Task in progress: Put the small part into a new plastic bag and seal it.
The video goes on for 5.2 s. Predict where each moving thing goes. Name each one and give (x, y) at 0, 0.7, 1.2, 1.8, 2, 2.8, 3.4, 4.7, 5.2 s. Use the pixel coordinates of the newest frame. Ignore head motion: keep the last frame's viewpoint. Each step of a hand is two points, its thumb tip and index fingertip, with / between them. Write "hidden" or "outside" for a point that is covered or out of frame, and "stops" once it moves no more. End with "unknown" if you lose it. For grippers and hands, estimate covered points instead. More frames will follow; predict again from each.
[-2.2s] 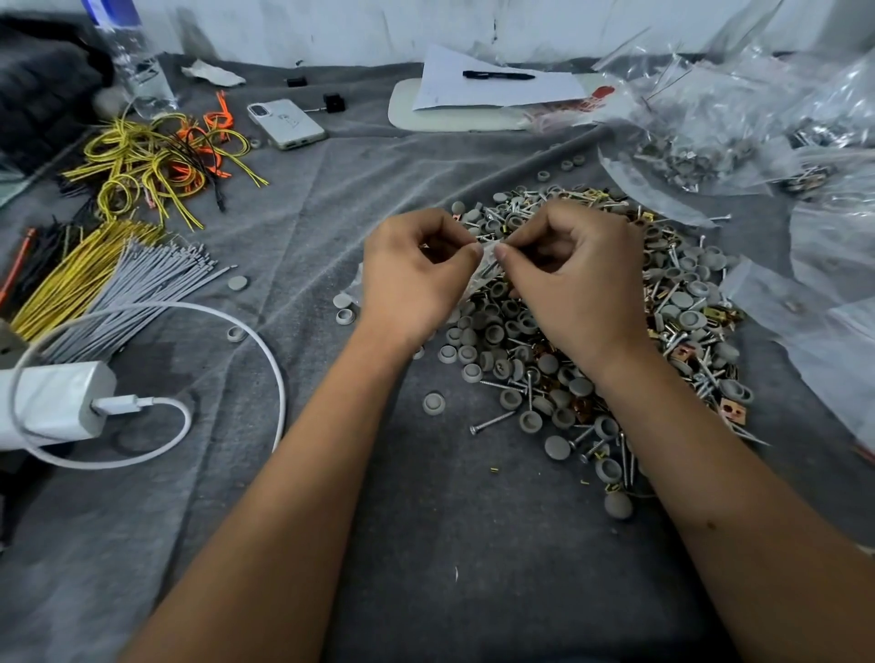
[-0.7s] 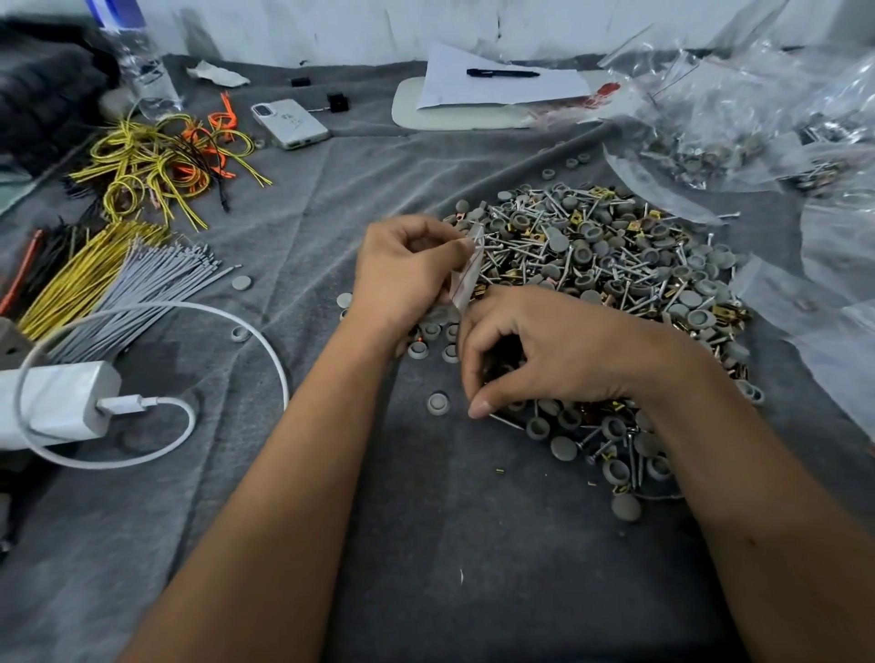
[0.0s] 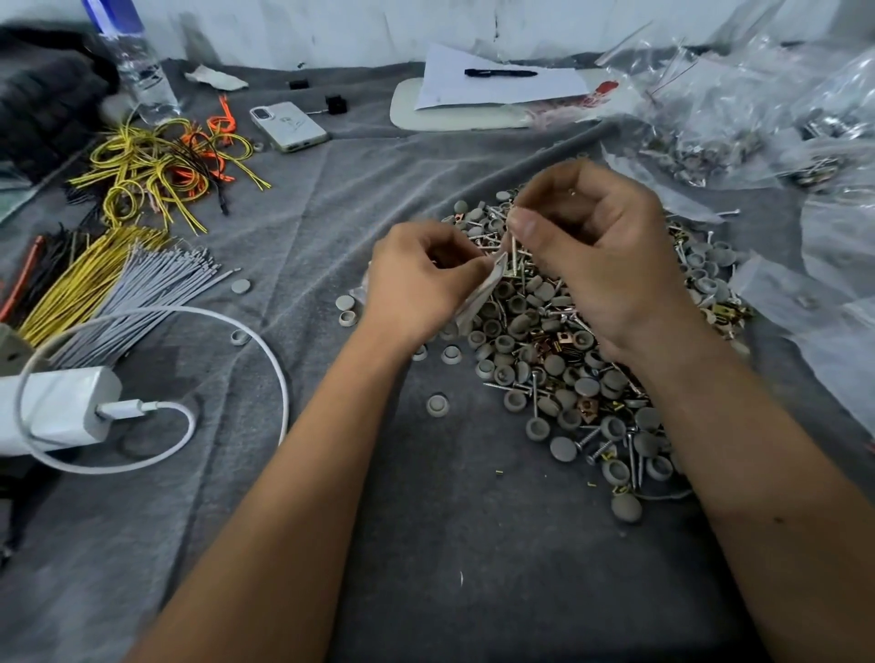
small clear zip bag: (477, 293) (483, 282) (469, 263) (444, 261) (447, 260) (481, 285) (485, 275) (473, 274) (469, 282)
long silver screw: (503, 387) (503, 387) (503, 387) hidden hidden (502, 260) hidden hidden hidden
left hand: (488, 260)/(480, 267) (491, 243)/(483, 258) (470, 224)/(467, 235) (440, 215)/(436, 227) (444, 219)/(442, 230) (490, 246)/(485, 262) (469, 250)/(482, 251) (456, 222)/(468, 218) (453, 247)/(466, 247)
right hand: (509, 225)/(515, 210) (508, 229)/(517, 226) (483, 259)/(478, 250) (465, 402)/(478, 371) (465, 399)/(475, 377) (513, 236)/(509, 227) (495, 253)/(500, 248) (480, 271)/(479, 253) (479, 298)/(482, 284)

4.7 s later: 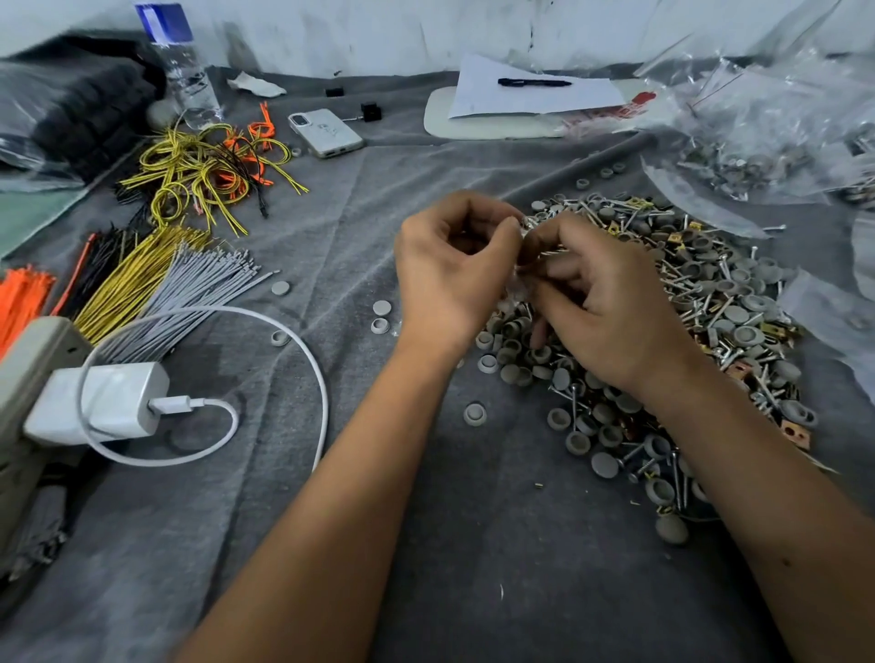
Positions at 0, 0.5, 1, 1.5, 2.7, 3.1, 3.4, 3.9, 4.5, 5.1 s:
small clear zip bag: (515, 284) (509, 292) (496, 287) (507, 289) (522, 285) (508, 281) (502, 272) stops
left hand: (499, 232)/(512, 229) (493, 257)/(507, 257) (476, 245)/(489, 245) (493, 258)/(499, 262) (516, 258)/(518, 250) (506, 242)/(504, 236) (493, 239)/(496, 235) stops
right hand: (523, 282)/(523, 264) (519, 308)/(524, 295) (521, 391)/(534, 372) (541, 405)/(550, 390) (535, 268)/(546, 255) (527, 281)/(522, 265) (539, 364)/(545, 347) (529, 303)/(540, 283) (516, 316)/(520, 289) (544, 288)/(540, 253)

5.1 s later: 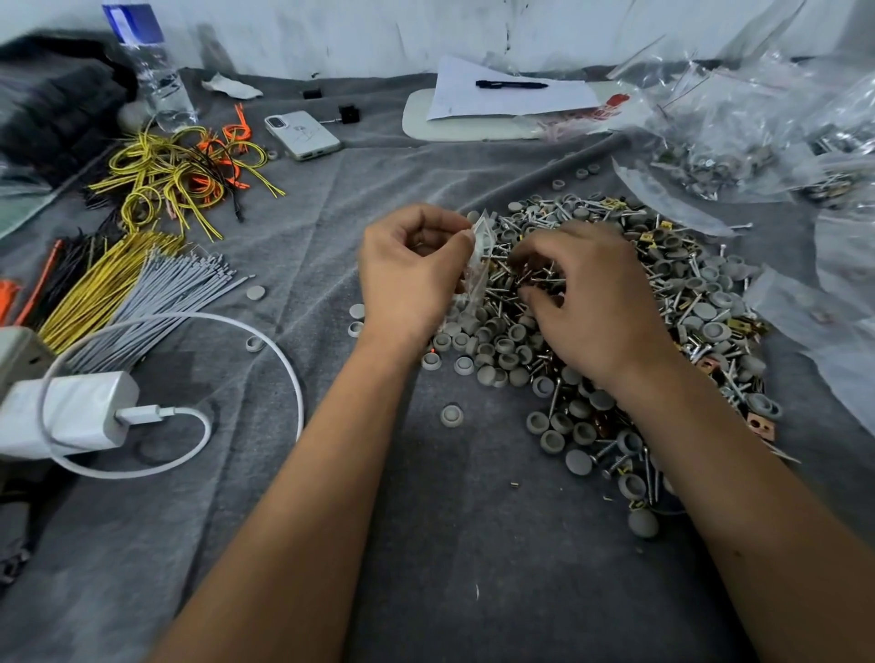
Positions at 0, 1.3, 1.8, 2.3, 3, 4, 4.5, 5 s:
small clear zip bag: (474, 271) (497, 274) (491, 277) (458, 249) (443, 254) (505, 297) (501, 285) (489, 266)
grey plastic cap: hidden hidden hidden hidden (469, 349) (519, 257) hidden hidden
left hand: (465, 240)/(467, 235) (491, 249)/(489, 246) (484, 237)/(487, 230) (444, 218)/(443, 210) (435, 216)/(434, 207) (504, 263)/(502, 256) (490, 256)/(494, 246) (476, 244)/(482, 230)
right hand: (519, 288)/(514, 254) (534, 230)/(530, 222) (493, 276)/(484, 265) (500, 267)/(499, 245) (471, 352)/(452, 339) (523, 256)/(521, 253) (515, 262)/(505, 246) (520, 263)/(505, 246)

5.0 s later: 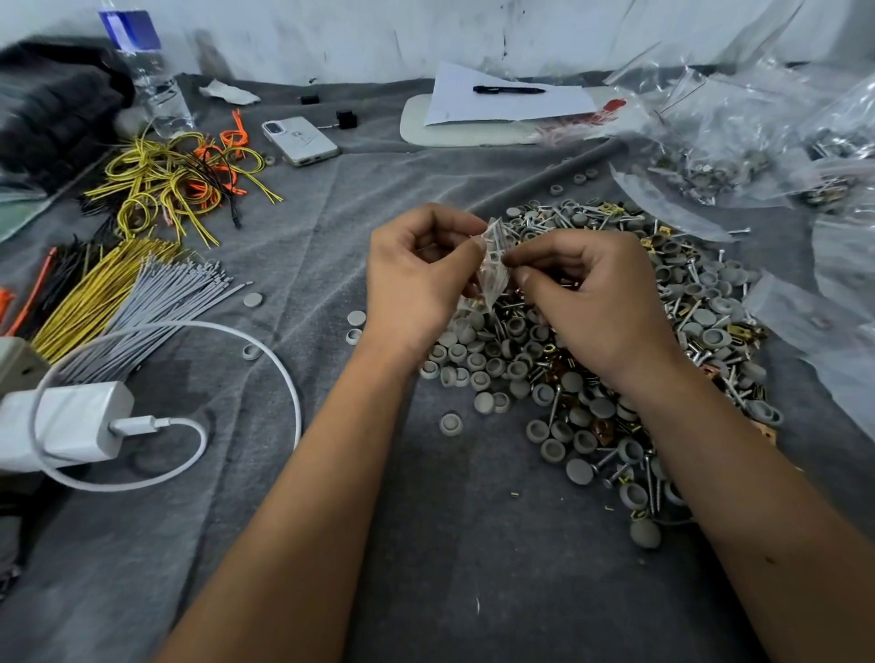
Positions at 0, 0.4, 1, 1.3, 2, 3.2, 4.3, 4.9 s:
small clear zip bag: (488, 273) (482, 273) (456, 261) (468, 258) (499, 294) (456, 257) (441, 262) (495, 302)
grey plastic cap: hidden hidden (447, 374) (457, 318) hidden hidden hidden hidden
grey plastic cap: hidden hidden hidden hidden hidden hidden (461, 339) (512, 261)
left hand: (475, 251)/(480, 237) (470, 246)/(473, 234) (445, 236)/(447, 223) (454, 248)/(460, 235) (488, 267)/(496, 257) (442, 234)/(447, 220) (430, 228)/(432, 214) (491, 271)/(493, 260)
right hand: (519, 270)/(504, 253) (513, 272)/(500, 255) (448, 389)/(436, 361) (463, 330)/(462, 303) (507, 284)/(494, 257) (501, 281)/(513, 240) (459, 324)/(463, 321) (516, 262)/(512, 260)

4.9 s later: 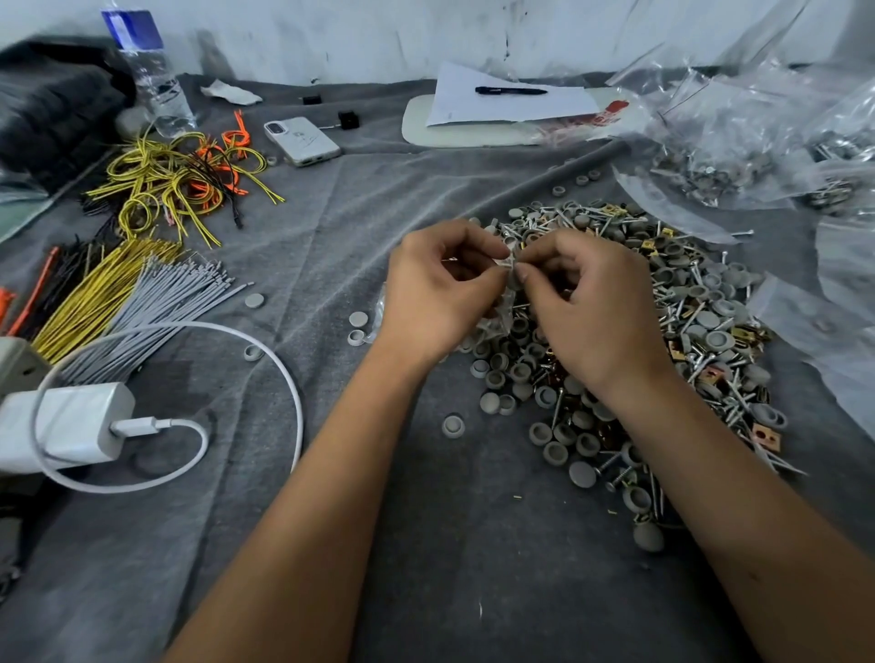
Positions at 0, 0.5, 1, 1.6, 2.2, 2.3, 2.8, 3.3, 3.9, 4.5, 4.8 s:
small clear zip bag: (498, 303) (505, 300) (485, 279) (448, 267) (447, 268) (446, 268) (462, 263) (499, 277) (501, 278) (485, 275) (465, 280)
grey plastic cap: (440, 353) (440, 353) (440, 353) (440, 353) (439, 359) (439, 364) (463, 291) (515, 240) hidden hidden hidden
left hand: (494, 272)/(496, 261) (492, 273)/(500, 260) (482, 256)/(486, 239) (439, 239)/(440, 219) (437, 235)/(438, 217) (437, 235)/(438, 217) (450, 243)/(450, 228) (474, 267)/(485, 250) (491, 268)/(486, 240) (473, 254)/(479, 224) (451, 242)/(468, 237)
right hand: (520, 264)/(515, 262) (517, 274)/(515, 269) (510, 266)/(495, 265) (484, 319)/(488, 307) (444, 370)/(438, 336) (440, 374)/(438, 344) (474, 287)/(472, 287) (530, 232)/(523, 241) (505, 271)/(507, 277) (531, 272)/(526, 256) (529, 262)/(533, 252)

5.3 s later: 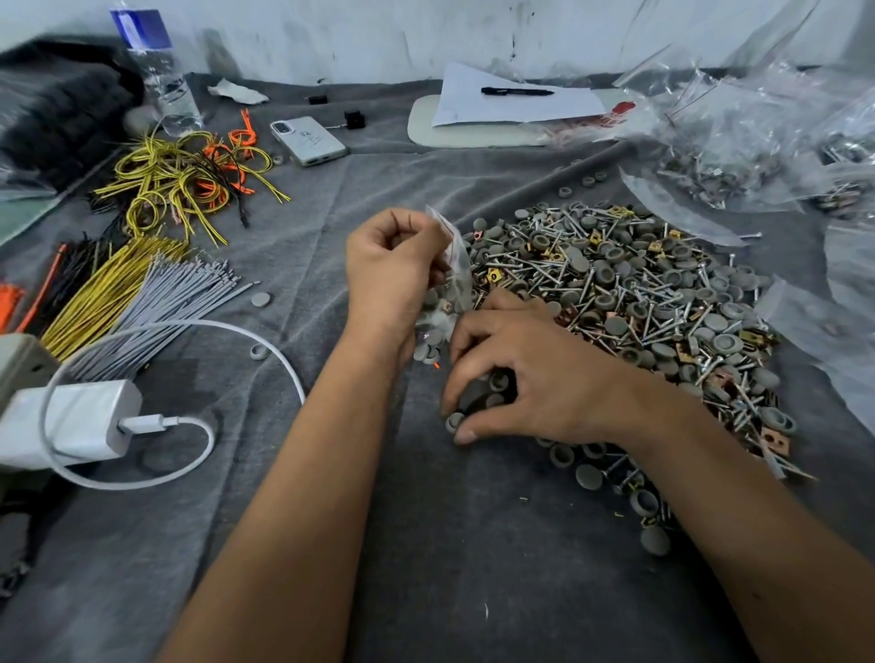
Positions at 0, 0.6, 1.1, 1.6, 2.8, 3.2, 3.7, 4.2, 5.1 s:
small clear zip bag: (448, 278) (520, 282) (522, 290) (514, 272) (495, 249) (529, 231) (446, 269) (453, 238) (441, 254)
grey plastic cap: (455, 422) (532, 256) hidden hidden hidden hidden hidden hidden hidden
left hand: (441, 240)/(438, 241) (524, 274)/(507, 262) (504, 281)/(510, 262) (505, 255)/(497, 239) (424, 222)/(429, 217) (451, 198)/(490, 236) (393, 234)/(404, 244) (482, 208)/(453, 245) (431, 241)/(440, 263)
right hand: (448, 443)/(441, 408) (537, 260)/(540, 243) (527, 283)/(530, 268) (533, 253)/(512, 266) (569, 225)/(557, 214) (584, 215)/(580, 201) (512, 285)/(503, 276) (505, 288)/(487, 260) (499, 305)/(490, 295)

